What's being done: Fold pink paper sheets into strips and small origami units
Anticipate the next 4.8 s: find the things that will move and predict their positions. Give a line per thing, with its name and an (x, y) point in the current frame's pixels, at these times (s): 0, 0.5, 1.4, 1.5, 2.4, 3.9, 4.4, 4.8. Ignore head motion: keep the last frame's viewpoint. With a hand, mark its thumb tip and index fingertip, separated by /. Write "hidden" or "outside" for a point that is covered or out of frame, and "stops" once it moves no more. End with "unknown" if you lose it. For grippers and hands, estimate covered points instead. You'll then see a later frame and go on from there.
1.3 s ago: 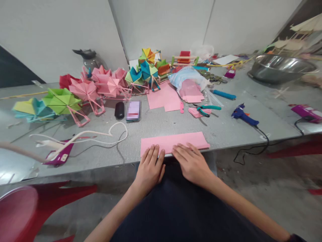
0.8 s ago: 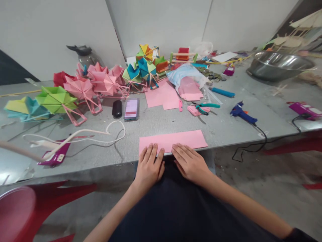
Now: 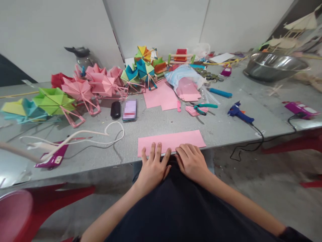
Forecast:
left hand: (170, 165)/(170, 149) (170, 165)/(170, 149) (161, 154)/(163, 157) (160, 153)/(163, 156) (160, 150)/(157, 153) (161, 150)/(156, 152) (161, 150)/(156, 152) (166, 150)/(170, 149)
right hand: (177, 154)/(175, 152) (189, 150)/(187, 150) (188, 151)/(183, 153) (189, 150)/(184, 153) (187, 145)/(187, 150) (177, 155)/(172, 147) (185, 154)/(181, 143) (191, 153)/(189, 143)

